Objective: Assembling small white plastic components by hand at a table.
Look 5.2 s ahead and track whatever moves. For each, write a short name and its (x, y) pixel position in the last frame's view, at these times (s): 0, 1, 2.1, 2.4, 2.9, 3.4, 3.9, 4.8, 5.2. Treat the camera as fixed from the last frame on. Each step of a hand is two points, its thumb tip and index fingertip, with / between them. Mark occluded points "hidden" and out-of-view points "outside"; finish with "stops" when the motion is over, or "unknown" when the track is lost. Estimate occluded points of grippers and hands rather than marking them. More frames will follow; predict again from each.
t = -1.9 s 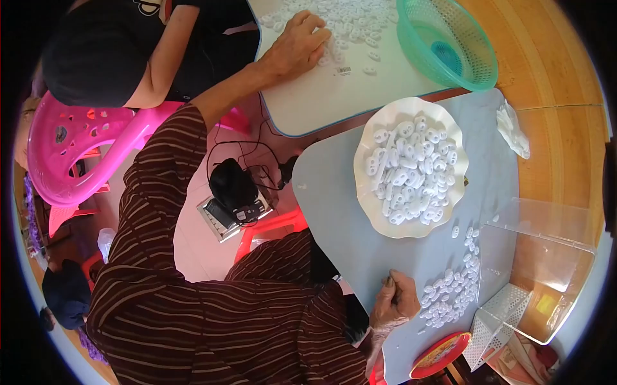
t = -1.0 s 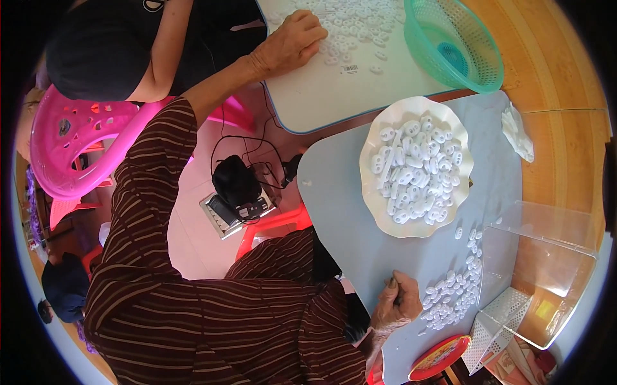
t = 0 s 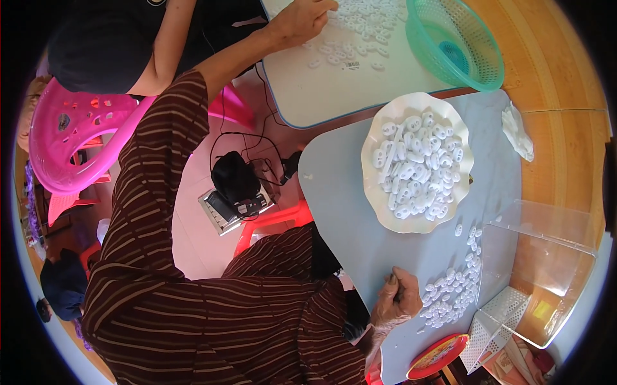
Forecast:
left hand: (321, 16)/(332, 9) (341, 28)/(336, 25) (331, 285)/(346, 273) (330, 49)/(331, 45) (318, 21)/(320, 19) (318, 18)/(313, 17) (323, 19)/(317, 17) (347, 260)/(361, 244) (347, 173)/(362, 158)
right hand: (391, 275)/(396, 271) (390, 275)/(396, 271) (385, 252)/(349, 239) (399, 260)/(374, 284) (404, 268)/(378, 288) (404, 272)/(376, 291) (405, 271)/(377, 291) (396, 233)/(357, 211) (395, 249)/(371, 269)

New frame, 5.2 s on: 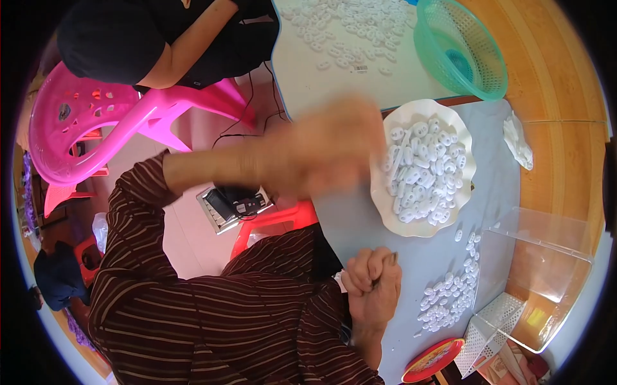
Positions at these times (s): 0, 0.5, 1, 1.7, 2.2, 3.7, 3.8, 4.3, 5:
left hand: (353, 176)/(368, 161) (341, 38)/(351, 28) (350, 13)/(348, 13) (348, 280)/(363, 268) (338, 31)/(343, 31) (321, 14)/(315, 12) (326, 15)/(319, 13) (327, 19)/(321, 17) (331, 18)/(331, 17)
right hand: (397, 252)/(373, 273) (404, 268)/(379, 290) (402, 270)/(377, 289) (397, 256)/(371, 268) (410, 268)/(385, 299) (412, 274)/(384, 302) (410, 274)/(384, 302) unknown

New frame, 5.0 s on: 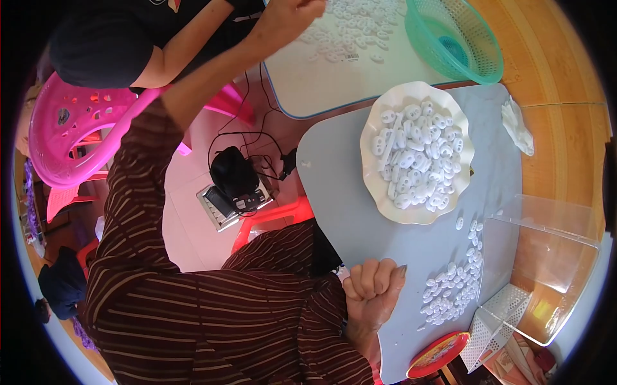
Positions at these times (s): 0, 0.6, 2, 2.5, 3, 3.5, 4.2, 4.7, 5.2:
left hand: (323, 8)/(323, 7) (334, 287)/(349, 278) (370, 204)/(384, 197) (310, 19)/(318, 12) (316, 4)/outside outside outside outside outside
right hand: (408, 263)/(380, 290) (398, 247)/(364, 257) (397, 259)/(358, 269) (403, 263)/(380, 294) (406, 264)/(380, 294) stops

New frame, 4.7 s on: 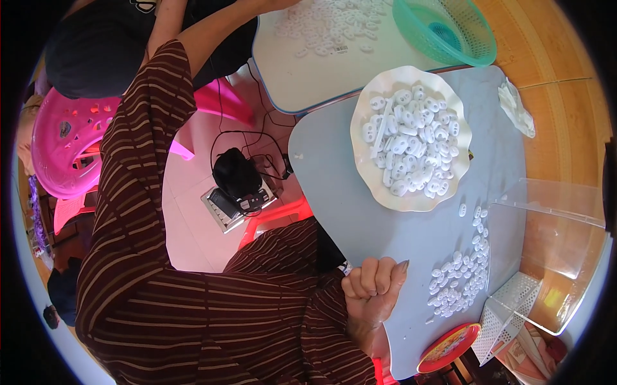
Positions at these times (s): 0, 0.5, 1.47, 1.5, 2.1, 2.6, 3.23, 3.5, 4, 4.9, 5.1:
left hand: outside outside (375, 184)/(383, 177) (372, 240)/(382, 236) (298, 31)/(305, 19) outside (322, 7)/(317, 5) (319, 6)/(311, 3) (329, 9)/(326, 6) (375, 193)/(379, 186) (360, 290)/(365, 280)
right hand: (408, 259)/(381, 290) (409, 258)/(382, 289) (406, 251)/(370, 262) (406, 249)/(368, 253) (406, 256)/(382, 290) (406, 258)/(381, 291) (406, 261)/(380, 292) (407, 260)/(379, 292) (406, 260)/(379, 292) (402, 247)/(370, 253) (393, 257)/(379, 228)

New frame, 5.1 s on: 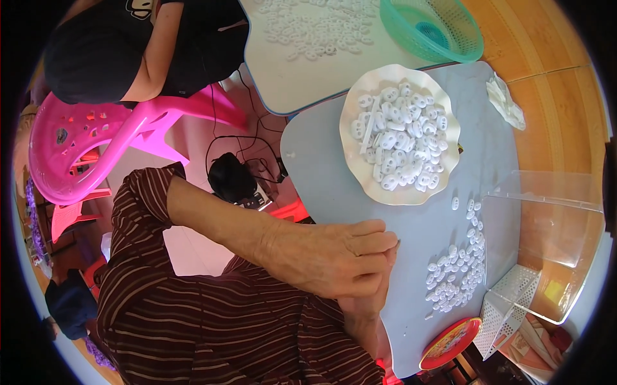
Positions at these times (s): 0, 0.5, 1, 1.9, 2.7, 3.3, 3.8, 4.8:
left hand: (355, 284)/(359, 273) (326, 13)/(322, 15) outside (309, 11)/(304, 11) (369, 94)/(373, 85) (330, 21)/(336, 18) (323, 14)/(322, 13) (370, 285)/(388, 274)
right hand: (386, 250)/(371, 222) (414, 256)/(388, 284) (413, 259)/(389, 288) (412, 259)/(389, 285) (403, 258)/(373, 280) (408, 257)/(385, 290) (411, 258)/(387, 290) (421, 250)/(380, 244)

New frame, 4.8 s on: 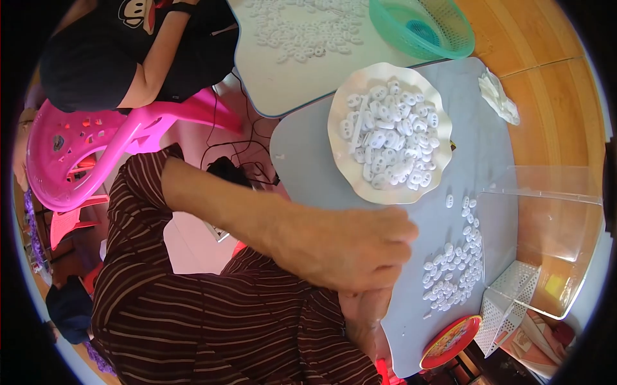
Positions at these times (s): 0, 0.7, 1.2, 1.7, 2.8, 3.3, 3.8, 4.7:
left hand: (360, 283)/(378, 270) (317, 26)/(325, 23) (321, 9)/(324, 8) outside outside (308, 1)/(305, 2) outside outside/(245, 1)
right hand: (412, 246)/(370, 241) (409, 255)/(386, 284) stops

